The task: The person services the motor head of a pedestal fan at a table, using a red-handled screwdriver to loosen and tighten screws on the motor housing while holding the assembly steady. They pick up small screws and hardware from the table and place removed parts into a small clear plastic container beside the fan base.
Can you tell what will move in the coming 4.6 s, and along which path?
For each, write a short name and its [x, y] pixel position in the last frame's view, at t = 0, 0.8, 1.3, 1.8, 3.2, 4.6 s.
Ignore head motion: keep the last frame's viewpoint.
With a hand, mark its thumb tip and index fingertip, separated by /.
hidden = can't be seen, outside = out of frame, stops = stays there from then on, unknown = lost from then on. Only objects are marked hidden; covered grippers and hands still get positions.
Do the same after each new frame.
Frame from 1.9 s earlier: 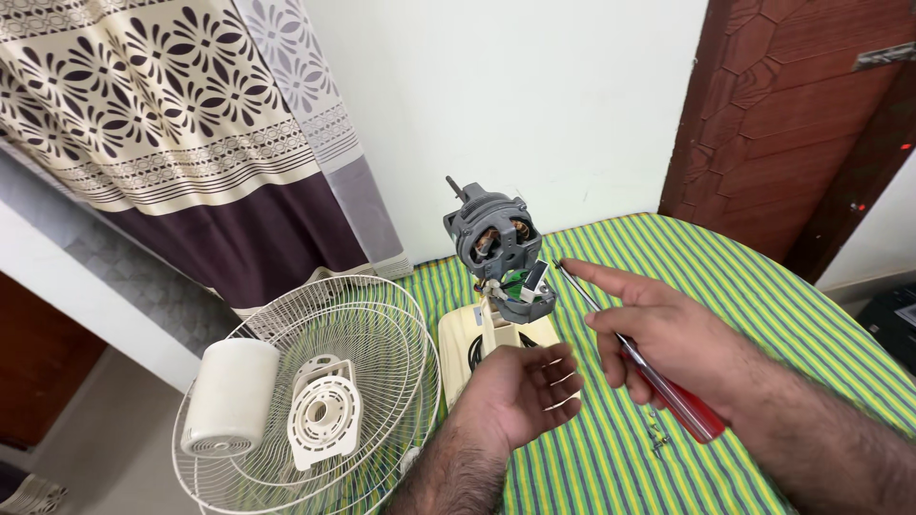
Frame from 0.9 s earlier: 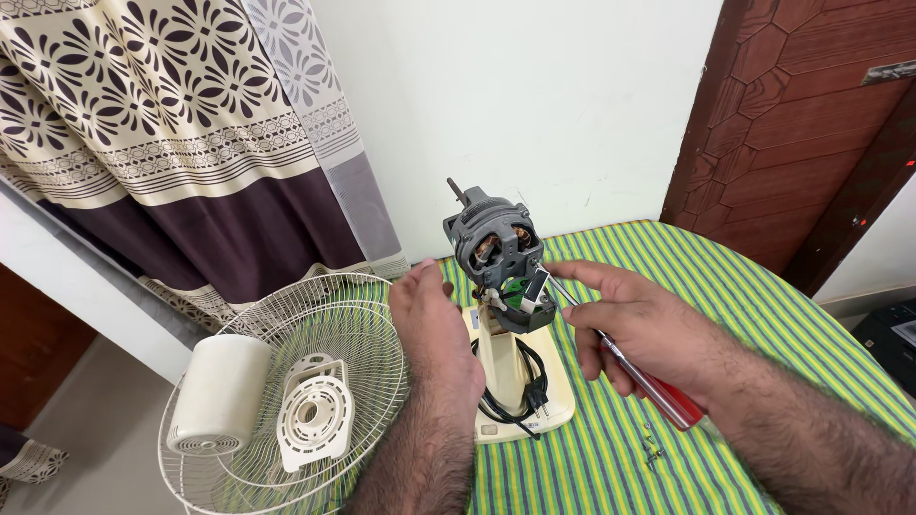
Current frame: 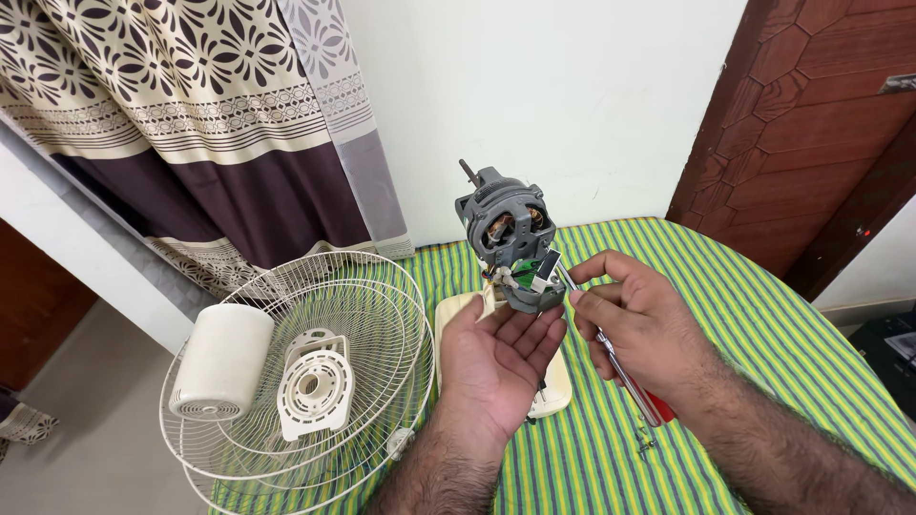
red-handled screwdriver: [613, 355] [621, 352] [630, 364] [647, 367] [638, 372] [612, 272]
left hand: [479, 301]/[524, 302] [492, 278]/[529, 279] [476, 286]/[471, 277] [568, 299]/[472, 204] [551, 284]/[521, 207] [540, 287]/[519, 205]
right hand: [567, 290]/[567, 288] [584, 292]/[574, 289] [583, 308]/[587, 313] [604, 312]/[602, 314] [597, 309]/[594, 314] [572, 265]/[574, 253]

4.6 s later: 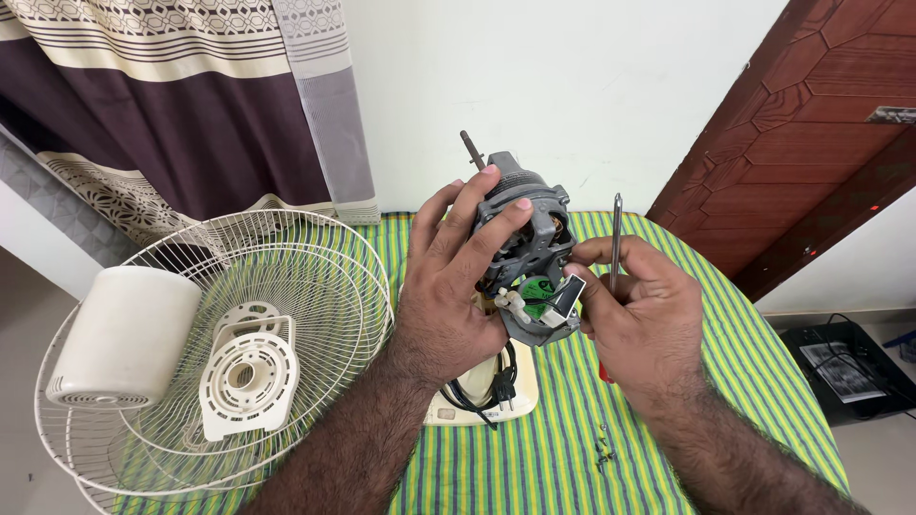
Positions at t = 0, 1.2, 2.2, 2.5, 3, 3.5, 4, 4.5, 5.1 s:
red-handled screwdriver: [613, 289] [606, 301] [607, 413] [608, 447] [602, 488] [590, 504] [591, 498] [586, 511] [541, 419]
small dark screw: hidden hidden hidden [558, 400] [537, 379] [522, 395] [522, 384] [523, 387] [486, 293]
left hand: [531, 295]/[528, 202] [445, 284]/[453, 245] [521, 389]/[531, 393] [551, 395]/[552, 402] [520, 374]/[526, 380] [514, 387]/[522, 398] [515, 386]/[526, 395] [474, 376]/[480, 375] [395, 310]/[418, 316]
right hand: [569, 274]/[573, 260] [561, 277]/[570, 267] [563, 373]/[559, 373] [564, 403]/[563, 409] [566, 436]/[571, 480] [552, 459]/[559, 497] [555, 453]/[554, 489] [567, 481]/[536, 463] [532, 400]/[505, 390]

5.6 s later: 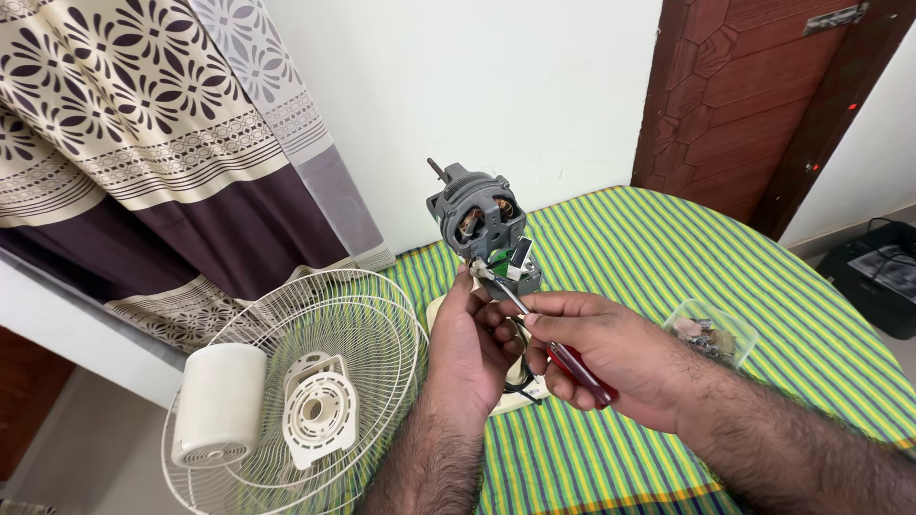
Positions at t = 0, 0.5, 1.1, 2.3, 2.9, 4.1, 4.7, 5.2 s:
red-handled screwdriver: [550, 342] [553, 327] [543, 326] [552, 319] [582, 329] [636, 336] [631, 352] [630, 391]
left hand: [461, 270]/[488, 296] [463, 276]/[484, 299] [496, 293]/[509, 313] [504, 290]/[510, 314] [497, 287]/[520, 302] [588, 330]/[614, 331] [581, 346]/[587, 354] [527, 329]/[540, 333]
right hand: [534, 314]/[513, 315] [551, 303]/[502, 311] [536, 314]/[521, 329] [554, 324]/[550, 307] [553, 377]/[573, 376] [605, 349]/[602, 355] [609, 382]/[613, 369] [617, 408]/[596, 382]

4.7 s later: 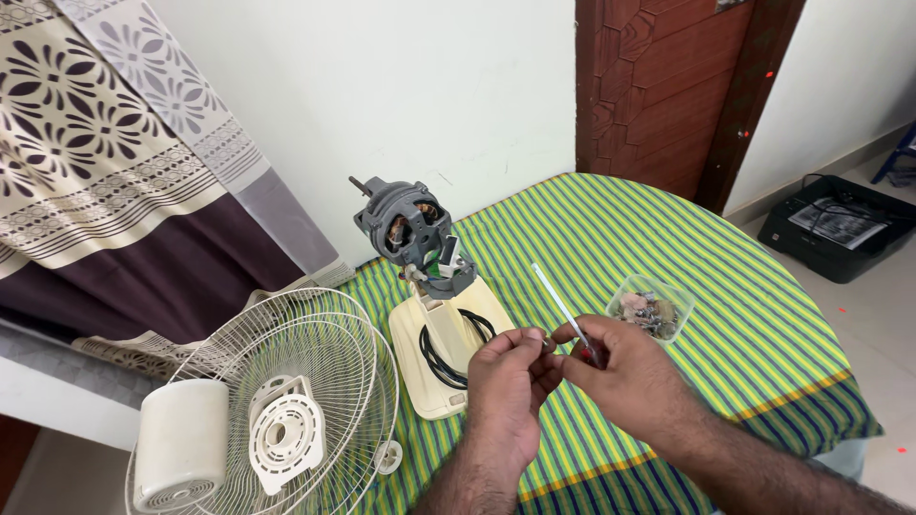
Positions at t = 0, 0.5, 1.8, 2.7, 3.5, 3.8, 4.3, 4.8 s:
red-handled screwdriver: [578, 332] [579, 369] [590, 384] [585, 392] [551, 256] [546, 284] [547, 302] [559, 292]
small dark screw: [548, 343] hidden [522, 313] [513, 298] [459, 223] [466, 226] hidden hidden
left hand: [533, 333]/[539, 340] [484, 323]/[496, 325] [508, 311]/[531, 314] [493, 306]/[510, 326] [434, 285]/[458, 280] [438, 278]/[455, 269] [451, 288]/[455, 268] [456, 279]/[461, 265]
right hand: [560, 363]/[565, 351] [568, 387]/[549, 365] [583, 398]/[570, 373] [529, 345]/[516, 300] [503, 237]/[466, 225] [503, 248]/[483, 232] [506, 261]/[487, 238] [511, 256]/[499, 245]

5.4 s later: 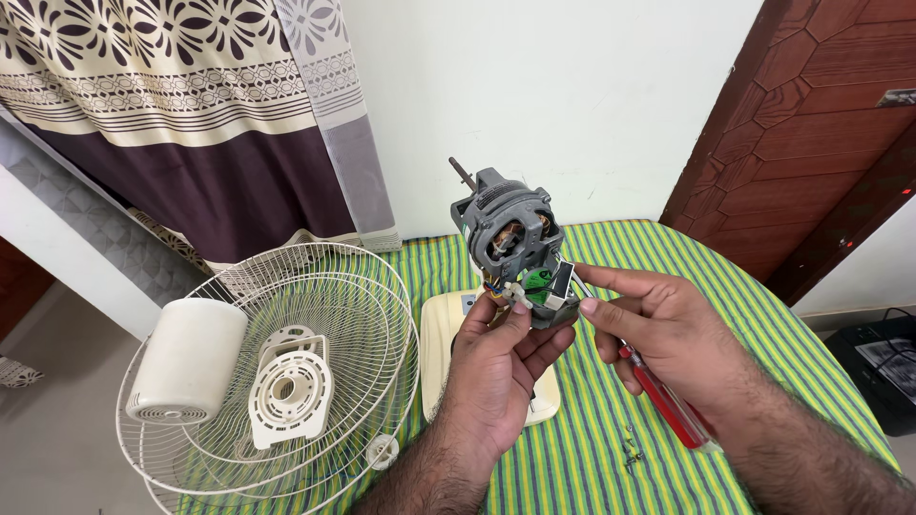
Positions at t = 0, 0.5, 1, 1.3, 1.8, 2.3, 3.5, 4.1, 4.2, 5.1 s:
red-handled screwdriver: [633, 360] [639, 354] [621, 358] [621, 358] [621, 344] [620, 344] [621, 332] [616, 334] stops
left hand: [520, 304]/[530, 288] [511, 306]/[526, 300] [607, 380]/[626, 383] [621, 358]/[629, 369] [634, 343]/[624, 361] [605, 330]/[634, 343] [603, 317]/[632, 324] [594, 314]/[621, 329] [604, 306]/[613, 334] [583, 306]/[620, 332]
right hand: [586, 303]/[566, 271] [605, 291]/[596, 314] [588, 285]/[582, 315] [582, 286]/[579, 312] [637, 409]/[658, 378] [677, 370]/[635, 376] [678, 350]/[636, 353] [666, 359]/[627, 368] [682, 358]/[643, 372] [643, 363]/[629, 360]

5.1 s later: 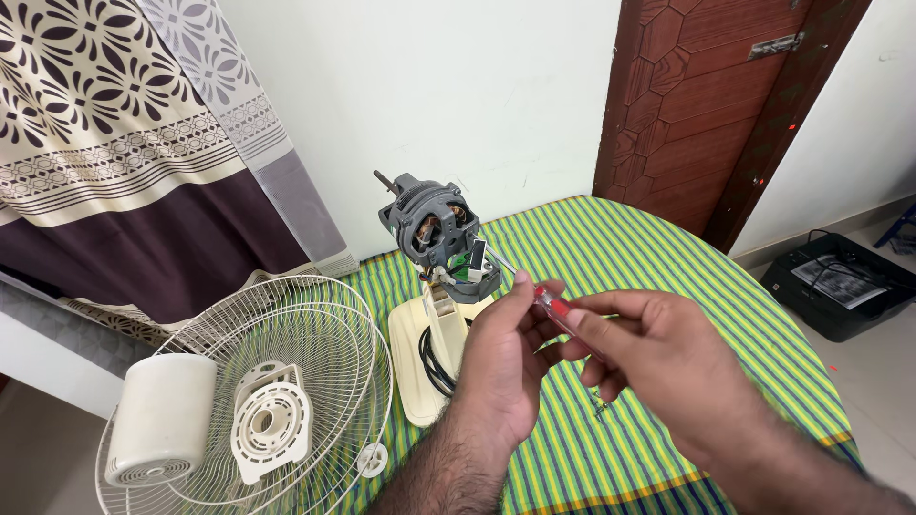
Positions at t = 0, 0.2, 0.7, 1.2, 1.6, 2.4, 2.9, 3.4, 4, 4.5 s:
left hand: [517, 278]/[554, 294] [526, 275]/[556, 290] [528, 285]/[557, 285] [527, 276]/[548, 294] [537, 278]/[546, 302] [418, 309]/[421, 315] [389, 193]/[368, 192] [439, 187]/[419, 186] [442, 189]/[419, 187] [448, 192]/[419, 188]
right hand: [577, 316]/[568, 317] [599, 301]/[570, 317] [596, 298]/[567, 311] [586, 303]/[582, 323] [561, 327]/[568, 315] [568, 324]/[572, 307] [550, 296]/[551, 290] [570, 286]/[552, 309] [558, 291]/[528, 299] [546, 297]/[535, 291]

